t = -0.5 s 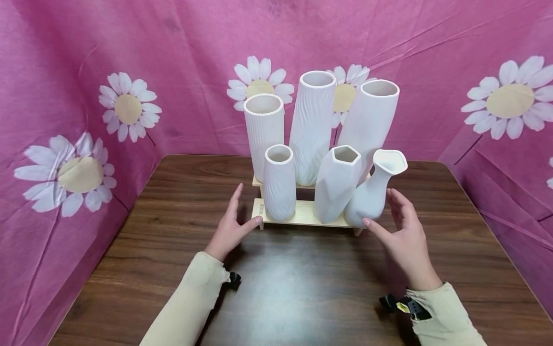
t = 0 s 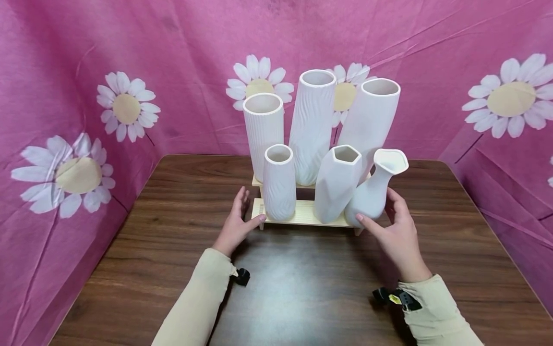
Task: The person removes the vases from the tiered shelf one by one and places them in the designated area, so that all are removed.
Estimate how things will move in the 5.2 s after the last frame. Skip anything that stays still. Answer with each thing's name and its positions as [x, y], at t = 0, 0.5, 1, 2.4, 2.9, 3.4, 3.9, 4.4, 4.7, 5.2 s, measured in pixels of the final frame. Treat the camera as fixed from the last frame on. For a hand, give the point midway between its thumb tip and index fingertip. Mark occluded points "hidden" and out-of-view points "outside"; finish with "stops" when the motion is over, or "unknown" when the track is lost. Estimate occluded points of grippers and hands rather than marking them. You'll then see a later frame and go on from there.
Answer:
white curvy vase with narrow neck and flared rim: [372, 190] [373, 190] [374, 191] [398, 184] [404, 183] [410, 180] [414, 180] stops
right hand: [382, 201] [381, 200] [380, 200] [404, 194] [410, 191] [416, 188] [421, 185] [421, 188] [421, 190] [425, 190]

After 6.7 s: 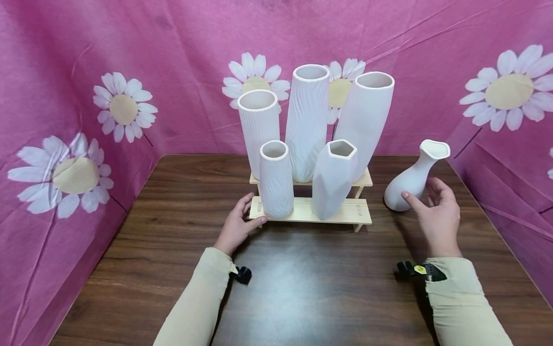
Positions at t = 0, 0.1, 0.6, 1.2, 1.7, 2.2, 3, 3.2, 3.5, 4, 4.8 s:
right hand: [431, 185] [431, 185] [431, 183] [415, 184] [402, 187] [394, 187] [373, 193] [367, 195] [360, 198] [348, 203] [338, 203]

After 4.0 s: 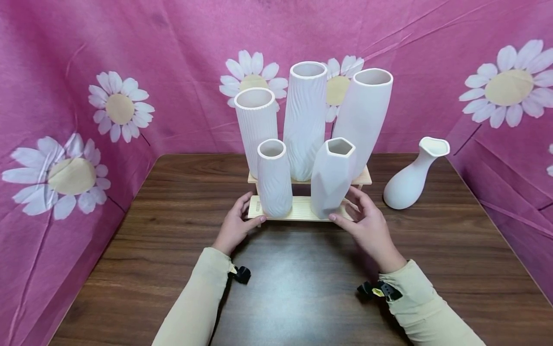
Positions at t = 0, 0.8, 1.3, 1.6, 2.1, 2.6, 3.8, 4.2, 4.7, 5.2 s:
white faceted vase with pentagonal opening: [332, 179] [332, 179] [332, 179] [332, 179] [332, 179] [333, 180] [351, 175] [360, 171] [374, 166] [380, 164]
right hand: [347, 201] [337, 202] [333, 201] [332, 199] [333, 199] [334, 200] [348, 196] [355, 195] [365, 190] [370, 189]

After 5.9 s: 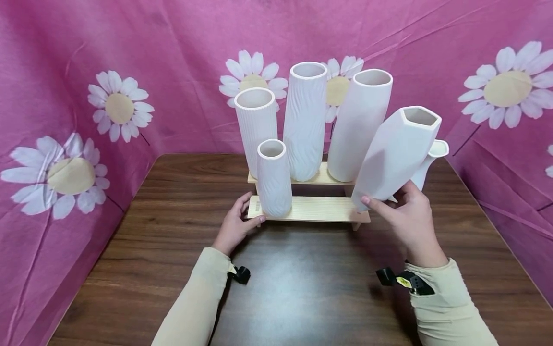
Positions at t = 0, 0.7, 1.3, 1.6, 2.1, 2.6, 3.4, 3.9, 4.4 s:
white faceted vase with pentagonal opening: [396, 160] [411, 155] [427, 152] [440, 148] [459, 146] [470, 145] [485, 148] [487, 151] [486, 153]
right hand: [382, 186] [396, 184] [408, 183] [417, 181] [431, 179] [442, 177] [456, 178] [461, 179] [463, 181]

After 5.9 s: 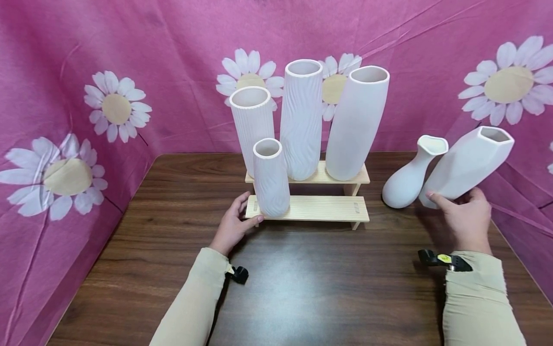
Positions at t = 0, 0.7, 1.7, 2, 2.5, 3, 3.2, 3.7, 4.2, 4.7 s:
white faceted vase with pentagonal opening: [465, 166] [450, 175] [456, 171] stops
right hand: [452, 188] [444, 194] [442, 191] [440, 190] [439, 190] [444, 189] [455, 186] [467, 181] [481, 177] [495, 171]

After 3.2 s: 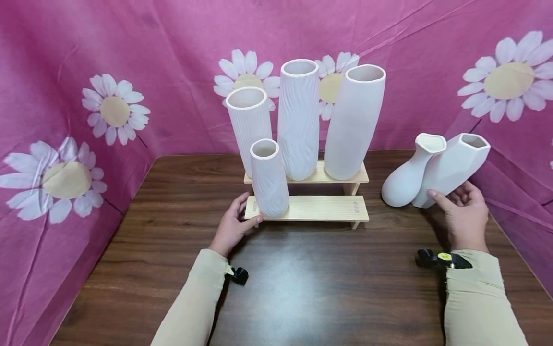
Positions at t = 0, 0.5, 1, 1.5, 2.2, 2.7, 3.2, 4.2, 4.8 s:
right hand: [456, 184] [467, 179] [481, 175] [495, 168] [466, 168] [420, 176] [385, 184] [326, 202] [307, 208]

